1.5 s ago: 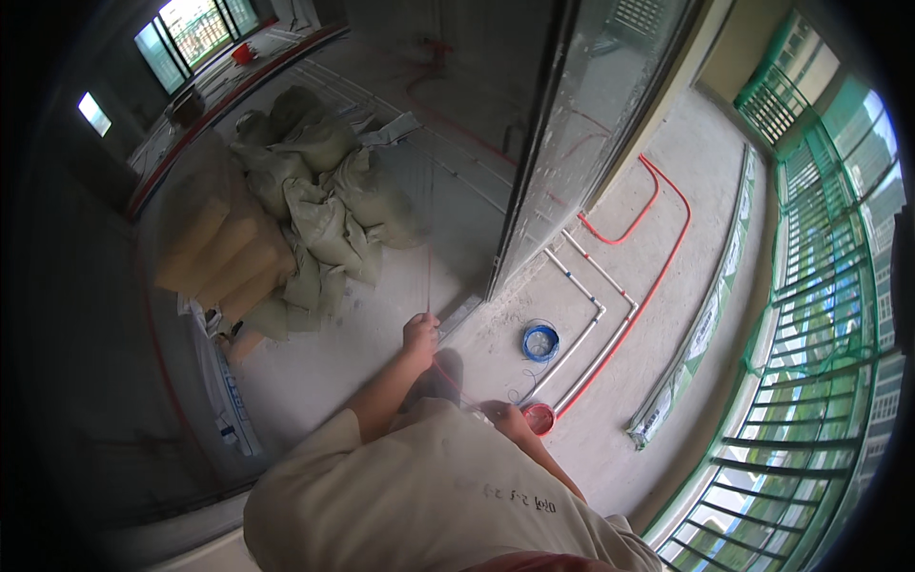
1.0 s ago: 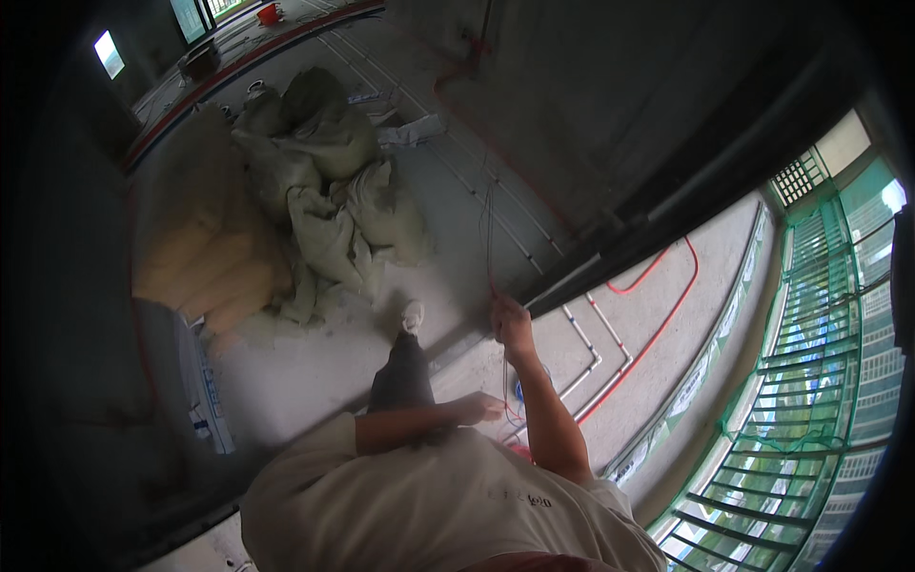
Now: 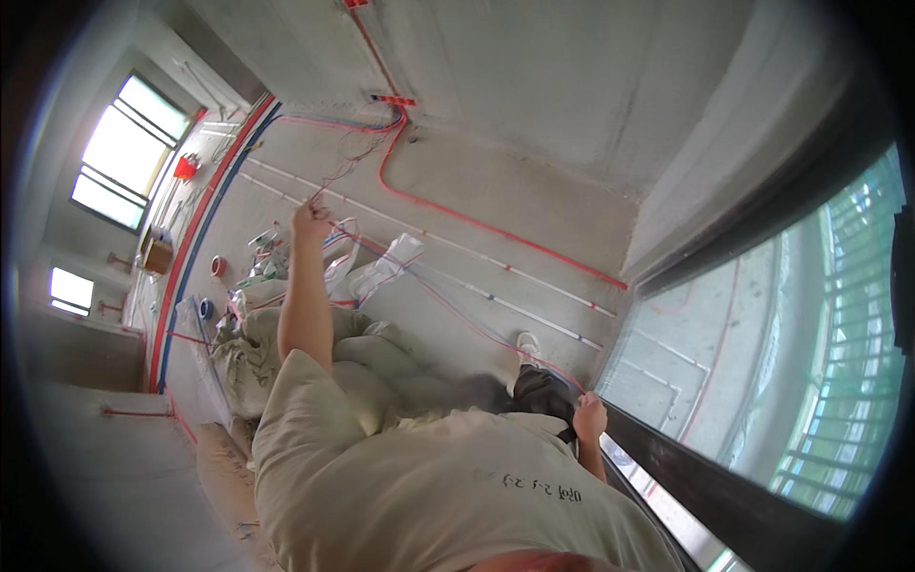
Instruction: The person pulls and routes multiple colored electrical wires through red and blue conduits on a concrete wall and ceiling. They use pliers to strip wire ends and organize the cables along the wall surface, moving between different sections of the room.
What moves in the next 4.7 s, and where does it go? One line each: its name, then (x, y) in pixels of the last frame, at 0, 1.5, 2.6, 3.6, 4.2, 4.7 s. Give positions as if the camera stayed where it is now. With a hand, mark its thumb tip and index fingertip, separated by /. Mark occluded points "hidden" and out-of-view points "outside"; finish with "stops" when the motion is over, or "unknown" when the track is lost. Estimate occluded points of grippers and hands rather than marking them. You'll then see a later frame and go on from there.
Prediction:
red and blue electrical wires: (440, 300) (407, 136) (393, 190) (405, 227) (404, 203) (407, 208)
left hand: (310, 195)/(313, 198) (395, 132)/(397, 134) (384, 173)/(386, 176) (367, 233)/(366, 235) (365, 191)/(366, 192) (356, 191)/(355, 194)
right hand: (584, 397)/(582, 399) (437, 139)/(444, 141) (411, 200)/(412, 205) (454, 227)/(457, 232) (463, 219)/(467, 224) (459, 226)/(462, 232)

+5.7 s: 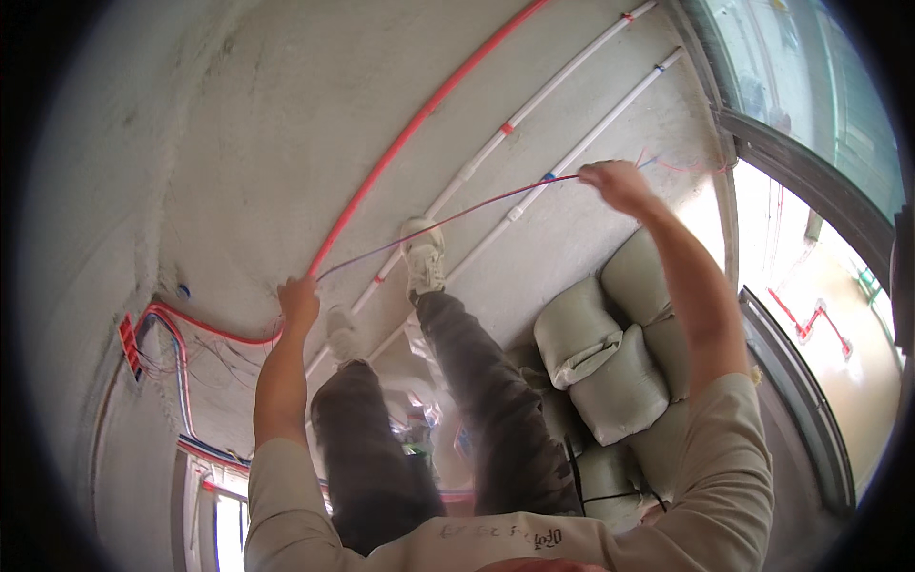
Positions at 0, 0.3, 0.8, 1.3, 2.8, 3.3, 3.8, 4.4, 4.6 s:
red and blue electrical wires: (446, 220) (522, 158) (520, 69) (505, 58) (809, 405) (766, 477) (860, 405) (852, 336) (857, 339)
left hand: (308, 290)/(310, 285) (301, 300)/(301, 297) (349, 282)/(347, 282) (332, 296)/(328, 297) (775, 414)/(800, 361) outside unknown
right hand: (589, 180)/(582, 178) (700, 99)/(692, 95) outside (658, 22)/(654, 22) (829, 421)/(829, 420) (853, 377)/(850, 372) (856, 362)/(856, 359) (847, 326)/(848, 326) (857, 331)/(857, 330)

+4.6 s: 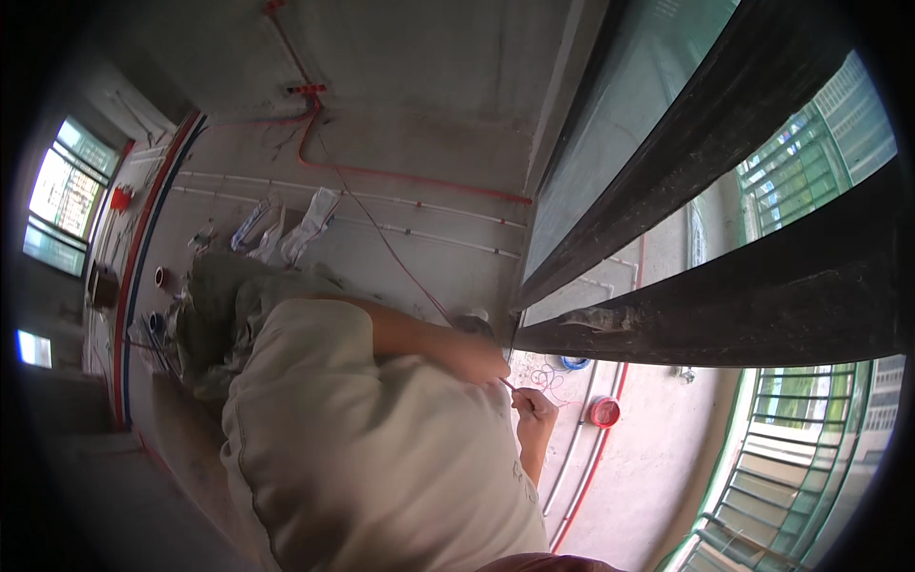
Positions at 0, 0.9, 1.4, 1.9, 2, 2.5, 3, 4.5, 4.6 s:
red and blue electrical wires: (506, 383) (536, 389) (580, 397) (600, 399) (602, 399) (596, 399) (596, 407) (677, 283) (683, 269)
left hand: (492, 389)/(491, 381) (520, 385)/(515, 382) (514, 381)/(511, 379) (513, 382)/(511, 383) (509, 383)/(506, 383) (490, 382)/(487, 381) (466, 389)/(462, 387) (635, 313)/(629, 320) (638, 309)/(632, 316)
right hand: (519, 399)/(518, 396) (554, 400)/(550, 400) (637, 413)/(634, 412) (675, 410)/(672, 409) (676, 409)/(673, 408) (678, 410)/(674, 408) (681, 419)/(678, 418) (707, 261)/(704, 262) (715, 242)/(713, 244)

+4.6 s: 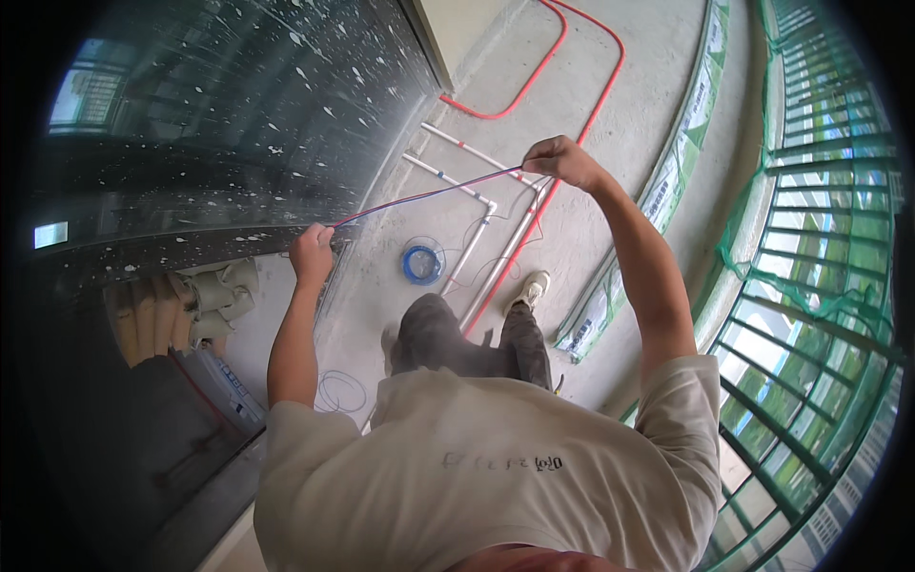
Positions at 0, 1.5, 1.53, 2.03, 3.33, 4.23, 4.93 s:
red and blue electrical wires: (426, 194) (549, 46) (548, 47) (548, 61) (541, 82) (576, 39) (559, 19)
left hand: (331, 231)/(325, 238) (444, 182)/(442, 190) (444, 177)/(442, 185) (446, 195)/(443, 201) (442, 203)/(437, 207) (574, 20)/(571, 25) outside
right hand: (527, 169)/(526, 171) outside outside outside (579, 28)/(581, 31) (593, 48)/(587, 48) (599, 63)/(595, 64)

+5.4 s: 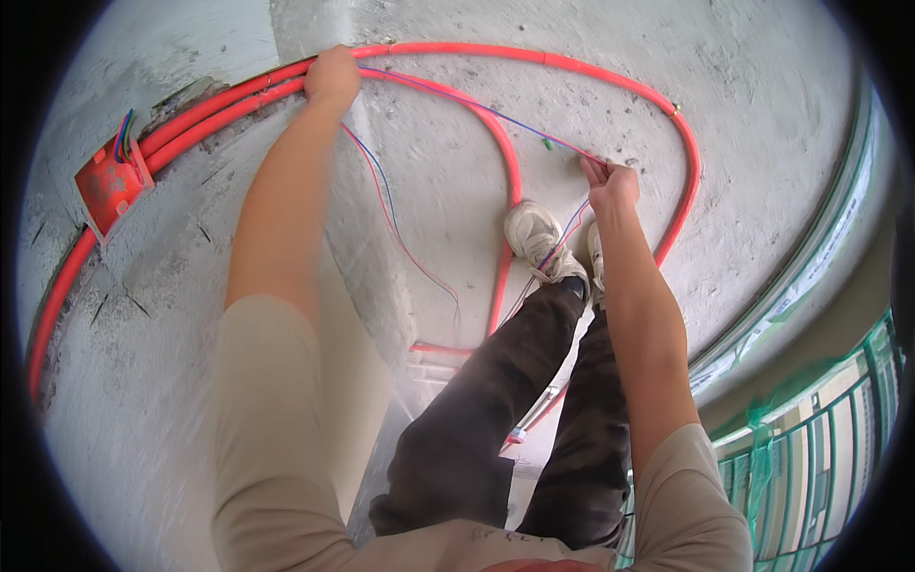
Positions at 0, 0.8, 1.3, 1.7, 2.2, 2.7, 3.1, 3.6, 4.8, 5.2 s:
red and blue electrical wires: (475, 104) (336, 181) (230, 348) (120, 454) hidden hidden hidden hidden outside outside
left hand: (343, 63)/(341, 62) (305, 234)/(322, 236) (154, 555)/(152, 545) (149, 512)/(151, 506) unknown
right hand: (611, 166)/(603, 159) (397, 137)/(370, 137) (411, 73)/(412, 71) (333, 94)/(269, 65) unknown

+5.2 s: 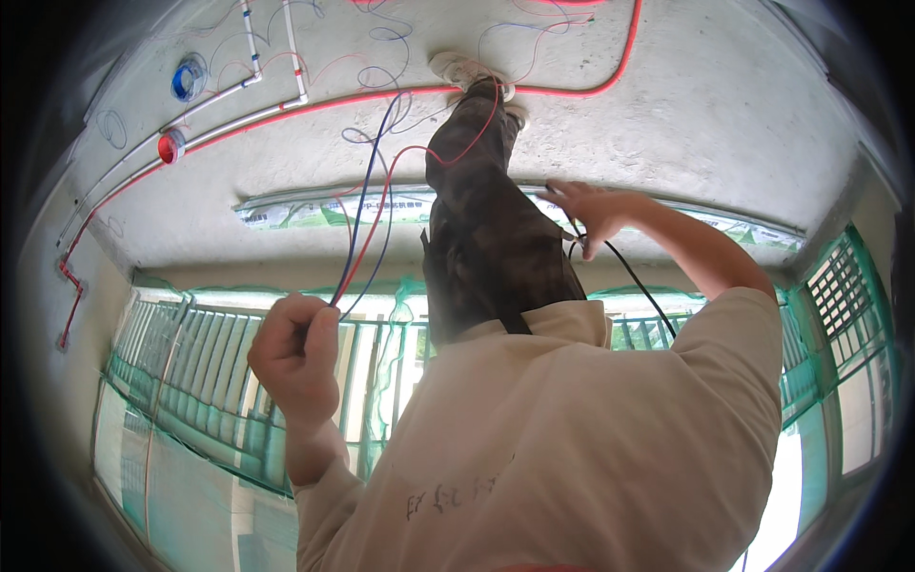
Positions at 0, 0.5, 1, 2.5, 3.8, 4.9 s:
red and blue electrical wires: (357, 243) (360, 217) (351, 225) (330, 364) (235, 377) (123, 405)
left hand: (325, 309)/(324, 317) (319, 279)/(317, 287) (304, 310)/(301, 316) (304, 405)/(306, 407) (232, 393)/(237, 391) (123, 403)/(124, 398)
right hand: (588, 255)/(535, 193) (603, 232)/(591, 223) (566, 261)/(580, 245) (516, 308)/(508, 297) (456, 203)/(450, 167) (133, 413)/(115, 408)

